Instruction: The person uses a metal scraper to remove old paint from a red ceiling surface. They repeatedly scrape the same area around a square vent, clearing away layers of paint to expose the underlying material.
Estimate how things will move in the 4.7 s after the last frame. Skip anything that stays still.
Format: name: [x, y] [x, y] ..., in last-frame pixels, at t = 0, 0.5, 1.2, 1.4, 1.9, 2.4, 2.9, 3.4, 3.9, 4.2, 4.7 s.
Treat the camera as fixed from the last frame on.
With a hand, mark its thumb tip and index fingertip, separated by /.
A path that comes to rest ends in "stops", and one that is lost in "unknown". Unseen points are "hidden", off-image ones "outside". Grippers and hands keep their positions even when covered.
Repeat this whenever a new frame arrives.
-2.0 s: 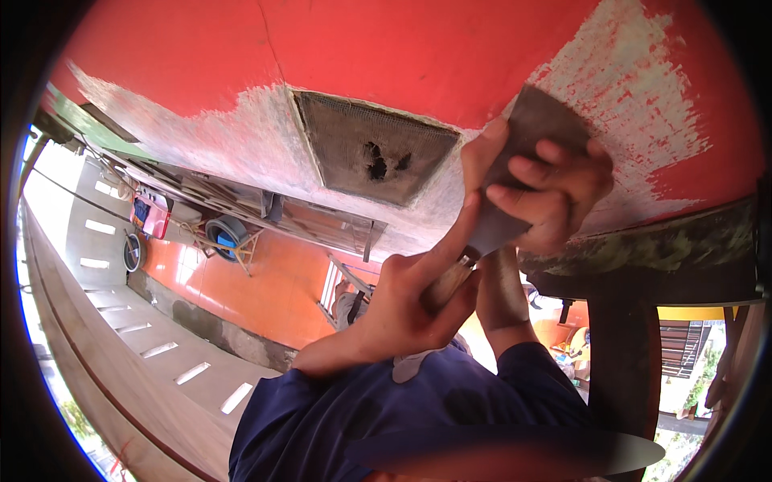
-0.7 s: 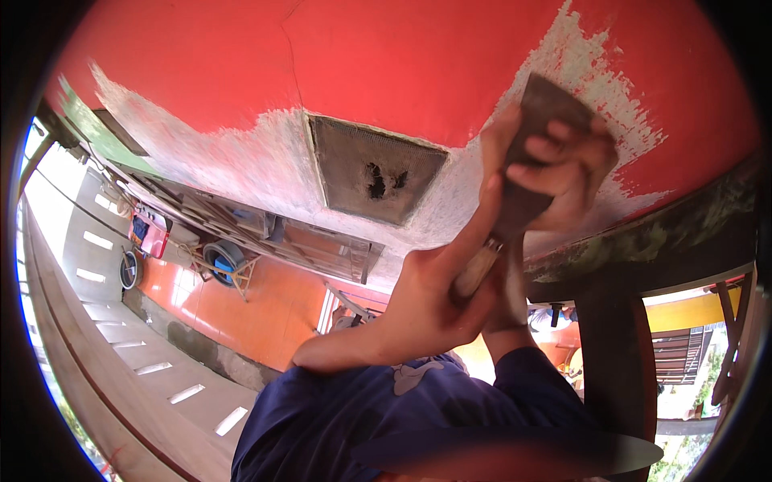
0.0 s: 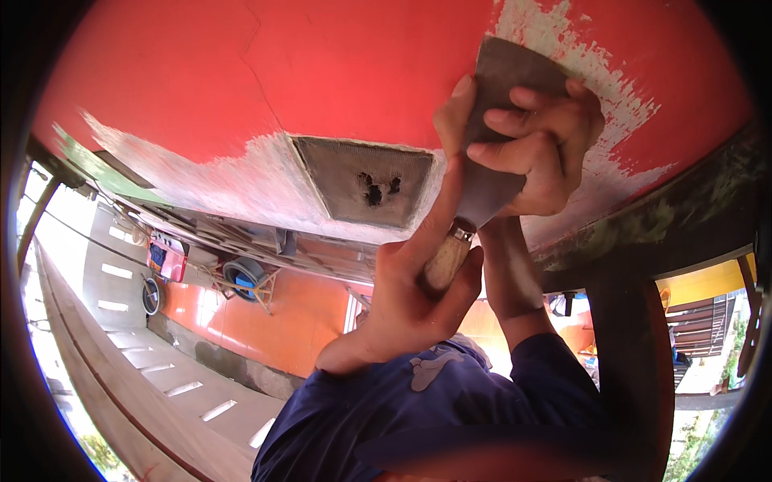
metal scraper with wooden handle: [492, 171] [507, 139] [495, 188] [456, 240] [315, 346] [362, 308] [362, 305] [418, 244] [449, 225] [444, 225] [441, 224]
left hand: [466, 246]/[451, 140] [472, 241]/[451, 135] [460, 265]/[457, 172] [433, 305]/[426, 243] [312, 355]/[310, 356] [360, 331]/[358, 329] [357, 331]/[357, 327] [400, 291]/[400, 255] [422, 282]/[419, 233] [422, 274]/[415, 219] [421, 274]/[418, 222]
right hand: [472, 93]/[486, 146] [486, 56]/[505, 115] [475, 128]/[492, 175] [443, 244]/[445, 251] [449, 319]/[448, 316] [462, 333]/[466, 337] [374, 302]/[382, 309] [416, 237]/[401, 236] [456, 207]/[449, 190] [450, 205]/[452, 184] [449, 203]/[452, 183]

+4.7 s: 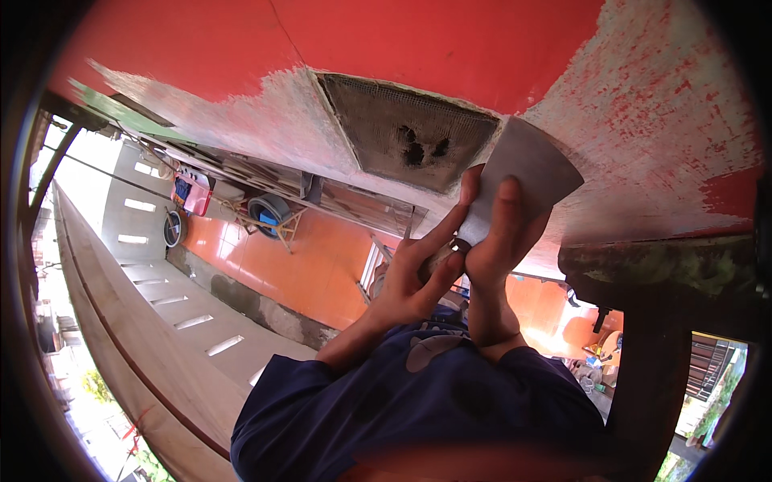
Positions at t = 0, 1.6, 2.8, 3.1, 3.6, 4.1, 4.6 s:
metal scraper with wooden handle: [492, 205] [501, 197] [504, 206] [508, 207] [536, 215] [532, 213] [528, 201]
left hand: [457, 260]/[464, 196] [452, 260]/[459, 195] [454, 272]/[460, 203] [458, 272]/[465, 197] [490, 273]/[494, 196] [488, 283]/[492, 206] [486, 272]/[491, 191]
right hand: [507, 183]/[513, 158] [504, 179]/[508, 153] [506, 184]/[509, 167] [522, 181]/[512, 160] [586, 201]/[584, 163] [498, 153]/[525, 205] [510, 126]/[523, 195]

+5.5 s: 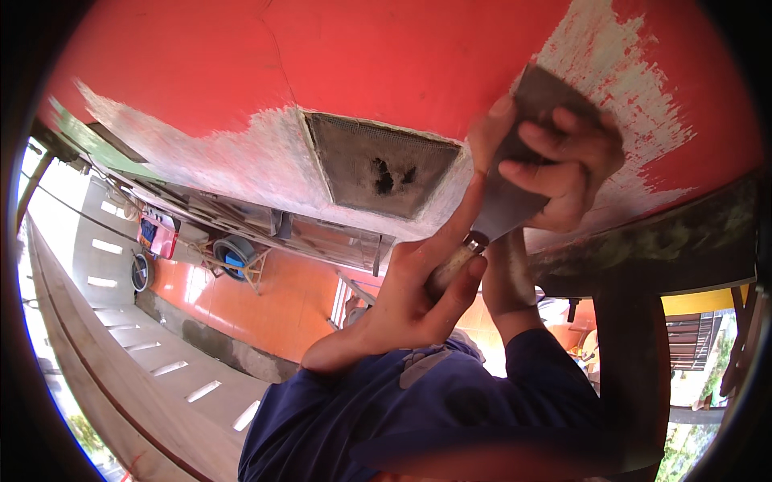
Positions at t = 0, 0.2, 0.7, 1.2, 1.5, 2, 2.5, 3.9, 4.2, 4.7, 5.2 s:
metal scraper with wooden handle: [514, 183] [507, 198] [514, 188] [534, 180] [531, 177] [490, 203] [532, 174] [480, 199] [469, 216] [477, 203] [482, 207]
left hand: [466, 271]/[458, 186] [478, 271]/[469, 186] [472, 273]/[461, 189] [504, 250]/[479, 142] [487, 260]/[474, 173] [462, 267]/[455, 194] [496, 253]/[478, 147] [438, 280]/[435, 216] [439, 283]/[435, 221] [440, 268]/[435, 204] [451, 273]/[445, 199]
right hand: [490, 118]/[510, 180] [498, 108]/[520, 172] [487, 121]/[510, 183] [521, 70]/[544, 139] [512, 90]/[531, 155] [476, 131]/[493, 198] [514, 72]/[539, 143] [457, 154]/[473, 206] [454, 167]/[469, 212] [457, 150]/[474, 202] [467, 140]/[487, 202]

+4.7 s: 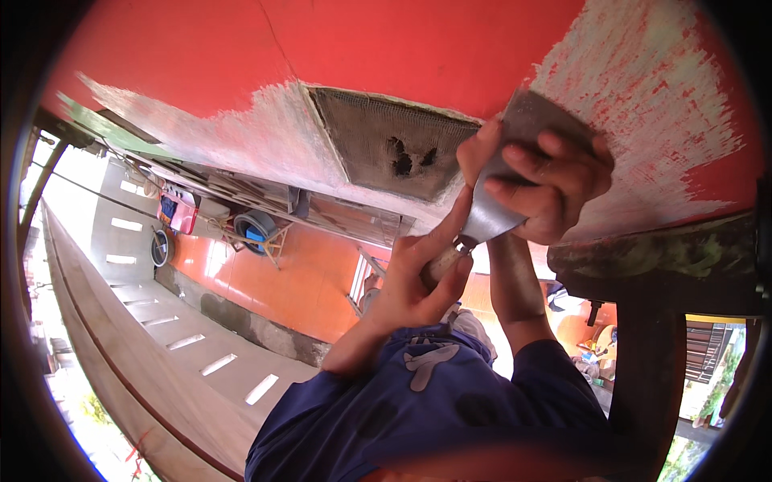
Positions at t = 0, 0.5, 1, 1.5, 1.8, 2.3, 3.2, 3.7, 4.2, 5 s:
metal scraper with wooden handle: [502, 193] [508, 198] [526, 176] [538, 179] [546, 184] [593, 97] [553, 254] [482, 215] [484, 211] [474, 205]
left hand: [458, 260]/[456, 190] [469, 268]/[466, 186] [468, 269]/[466, 182] [497, 267]/[489, 163] [504, 260]/[496, 152] [503, 218]/[481, 101] [359, 314]/[358, 310] [427, 291]/[441, 215] [461, 271]/[458, 219] [442, 268]/[441, 209]
right hand: [482, 131]/[499, 193] [494, 120]/[514, 194] [499, 109]/[522, 178] [519, 73]/[549, 156] [536, 64]/[558, 156] [570, 13]/[606, 96] [553, 191]/[566, 239] [467, 162]/[478, 212] [468, 161]/[474, 210] [463, 153]/[468, 209]

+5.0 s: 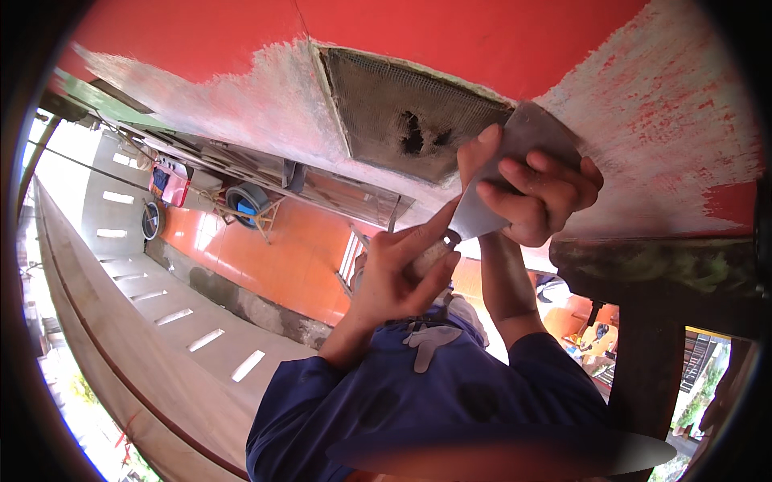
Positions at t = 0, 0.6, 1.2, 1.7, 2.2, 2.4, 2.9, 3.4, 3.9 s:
metal scraper with wooden handle: [492, 193] [502, 190] [510, 188] [551, 170] [542, 185] [574, 164] [595, 167] [621, 159] [688, 97]
left hand: [450, 257]/[454, 194] [459, 257]/[464, 191] [467, 259]/[476, 190] [482, 264]/[494, 183] [491, 267]/[506, 179] [497, 260]/[508, 173] [531, 257]/[537, 141] [553, 261]/[554, 141] [608, 241]/[605, 87]
right hand: [486, 135]/[487, 197] [492, 126]/[496, 193] [499, 118]/[509, 193] [533, 92]/[548, 172] [535, 84]/[553, 169] [561, 82]/[575, 161] [592, 40]/[611, 135] [616, 20]/[644, 128] unknown

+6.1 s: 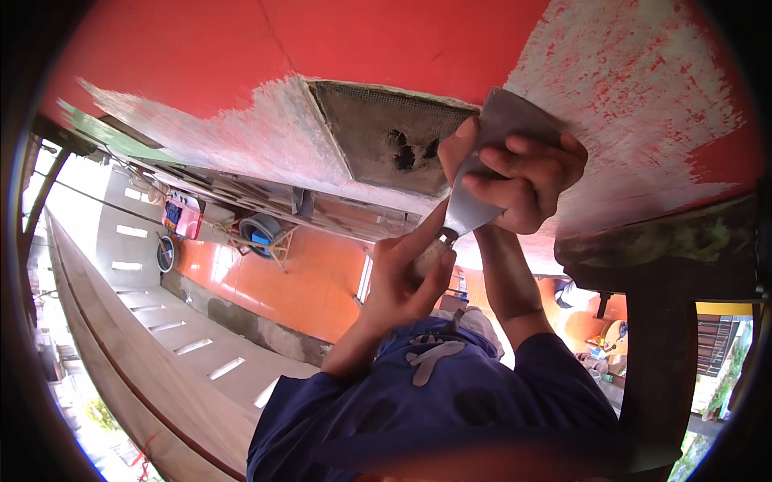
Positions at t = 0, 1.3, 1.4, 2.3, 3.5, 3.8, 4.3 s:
metal scraper with wooden handle: [480, 187] [512, 162] [518, 153] [555, 131] [345, 304] [397, 266] [389, 286]
left hand: [449, 258]/[446, 199] [464, 253]/[465, 179] [465, 253]/[468, 178] [506, 223]/[495, 119] [347, 317]/[346, 320] [391, 285]/[388, 283] [386, 298]/[380, 291]
right hand: [468, 131]/[478, 187] [496, 80]/[513, 160] [496, 78]/[515, 161] outside/[579, 88] [627, 316]/[625, 309] [652, 310]/[653, 303] [648, 311]/[649, 305]

